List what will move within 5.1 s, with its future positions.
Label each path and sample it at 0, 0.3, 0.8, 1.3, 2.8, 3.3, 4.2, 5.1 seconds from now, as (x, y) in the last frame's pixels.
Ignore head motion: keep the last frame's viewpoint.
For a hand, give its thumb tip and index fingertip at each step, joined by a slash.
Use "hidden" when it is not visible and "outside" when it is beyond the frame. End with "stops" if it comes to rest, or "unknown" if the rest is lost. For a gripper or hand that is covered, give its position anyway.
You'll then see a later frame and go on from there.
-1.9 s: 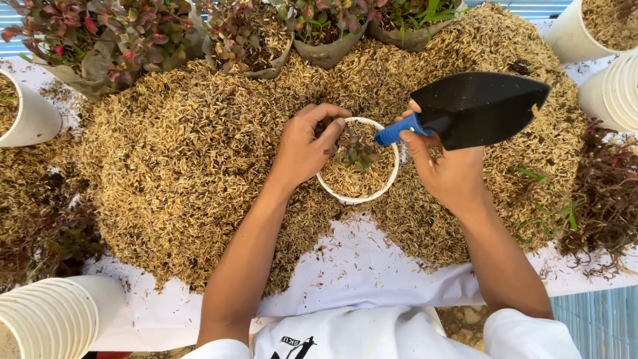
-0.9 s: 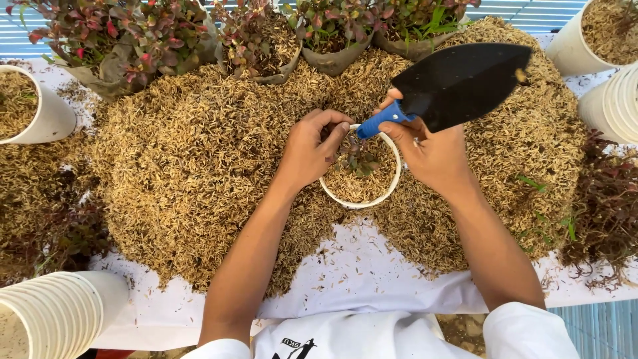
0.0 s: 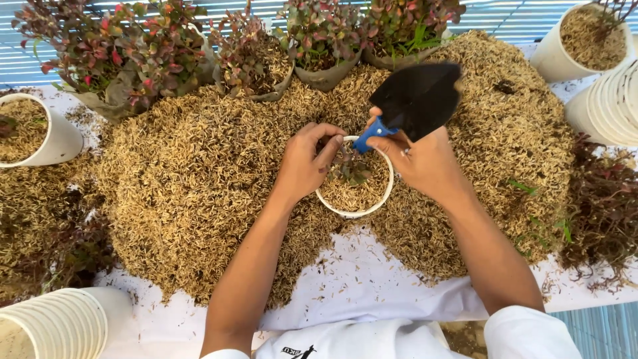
black trowel with blue handle: (409, 108) (417, 107) (409, 109) (412, 107) (441, 97) (405, 106) (400, 107) (409, 109)
right hand: (369, 133)/(368, 119) (375, 136)/(375, 121) (367, 135)/(367, 119) (372, 134)/(372, 122) (390, 143)/(400, 153) (385, 146)/(388, 152) (375, 144)/(378, 149) (386, 146)/(385, 146)

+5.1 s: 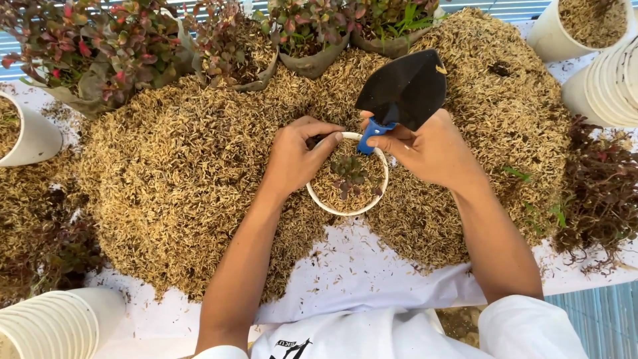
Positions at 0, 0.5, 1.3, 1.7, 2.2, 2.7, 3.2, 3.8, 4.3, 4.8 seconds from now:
black trowel with blue handle: (399, 99) (443, 95) (462, 99) (419, 104) (443, 87) (429, 84) (454, 76) (430, 79) (467, 71) (430, 77)
left hand: (337, 137)/(344, 132) (321, 140)/(327, 144) (319, 135)/(326, 139) (324, 129)/(326, 138) (328, 126)/(339, 129) (320, 132)/(325, 137) (320, 132)/(328, 137) (314, 133)/(320, 144) stops
right hand: (376, 138)/(375, 138) (379, 132)/(375, 131) (390, 130)/(392, 106) (366, 129)/(366, 116) (381, 126)/(380, 105) (375, 129)/(373, 108) (387, 122)/(388, 96) (374, 129)/(376, 110) (396, 125)/(398, 98) (373, 132)/(376, 112)

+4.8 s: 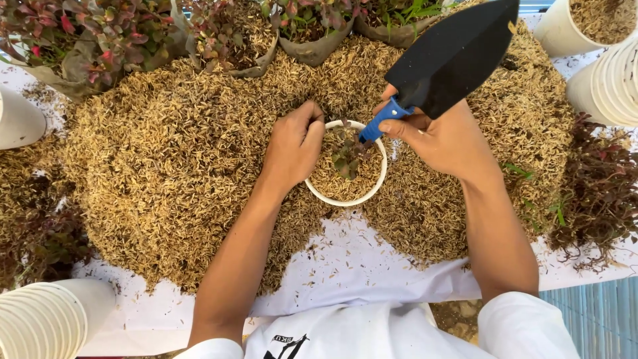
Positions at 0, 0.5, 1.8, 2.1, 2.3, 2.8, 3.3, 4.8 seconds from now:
black trowel with blue handle: (441, 68) (473, 68) (483, 64) (419, 165) (415, 192) (403, 156) (422, 172) (418, 156)
left hand: (317, 124)/(323, 135) (319, 124)/(323, 136) (329, 124)/(327, 134) (329, 130)/(327, 138) (327, 129)/(327, 138) (327, 129)/(330, 134) (324, 134)/(336, 122) (323, 126)/(338, 113)
right hand: (378, 124)/(381, 103) (400, 121)/(403, 93) (455, 80)/(444, 132) (430, 172)/(415, 186) (425, 202)/(407, 205) (402, 161)/(393, 171) (430, 182)/(418, 191) (431, 169)/(413, 167)

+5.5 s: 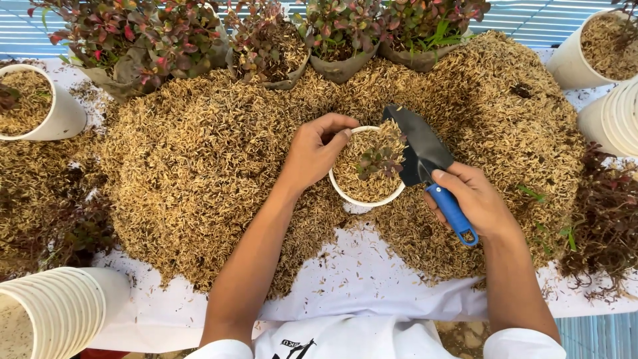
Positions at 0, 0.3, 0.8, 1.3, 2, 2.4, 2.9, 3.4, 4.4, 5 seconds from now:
black trowel with blue handle: (428, 164) (425, 154) (420, 151) (423, 154) (414, 144) (423, 123) (426, 195) (421, 161) (436, 179) (434, 172)
right hand: (439, 176)/(422, 176) (436, 165)/(424, 175) (432, 159)/(424, 176) (437, 167)/(427, 179) (426, 155)/(424, 176) (429, 140)/(424, 153) (439, 205)/(422, 215) (427, 173)/(414, 169) (452, 197)/(442, 198) (448, 192)/(440, 197)

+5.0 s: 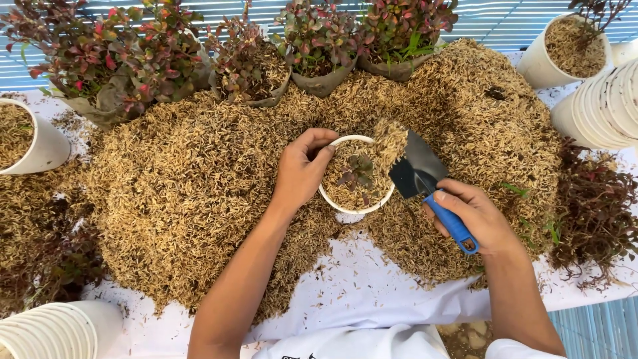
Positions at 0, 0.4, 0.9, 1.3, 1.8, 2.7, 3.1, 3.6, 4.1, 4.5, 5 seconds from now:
black trowel with blue handle: (421, 177) (424, 173) (424, 173) (425, 170) (422, 171) (420, 168) (420, 166) (420, 161) (410, 158) (417, 145) (507, 147)
right hand: (436, 194)/(429, 200) (436, 194)/(430, 198) (438, 192)/(432, 200) (438, 190)/(431, 196) (435, 191)/(428, 199) (435, 189)/(427, 195) (432, 187)/(425, 194) (434, 181)/(427, 187) (425, 180)/(419, 182) (428, 174)/(423, 166) (427, 176)/(433, 157)

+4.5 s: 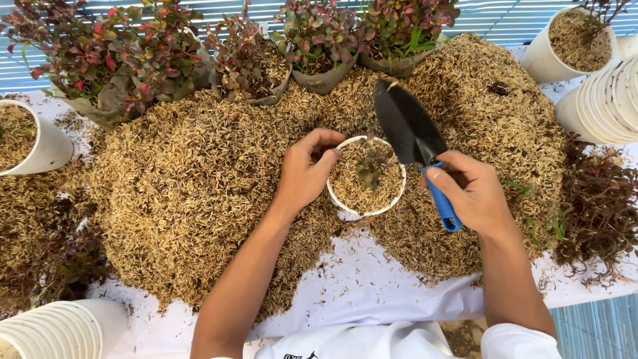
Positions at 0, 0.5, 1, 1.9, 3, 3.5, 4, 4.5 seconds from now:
black trowel with blue handle: (419, 142) (509, 143) (444, 176) (467, 177) (467, 116) (450, 102) (425, 71) (388, 74)
left hand: (337, 155)/(346, 142) (335, 158)/(344, 147) (333, 158)/(345, 148) (331, 157)/(344, 147) (333, 167)/(340, 158) (340, 149)/(346, 140) (332, 160)/(341, 151) (320, 153)/(337, 149)
right hand: (429, 171)/(425, 163) (429, 174)/(435, 154) (384, 200)/(376, 190) (392, 191)/(402, 169) (408, 142)/(418, 117) (392, 128)/(397, 110) (370, 110)/(372, 104) (356, 119)/(361, 121)

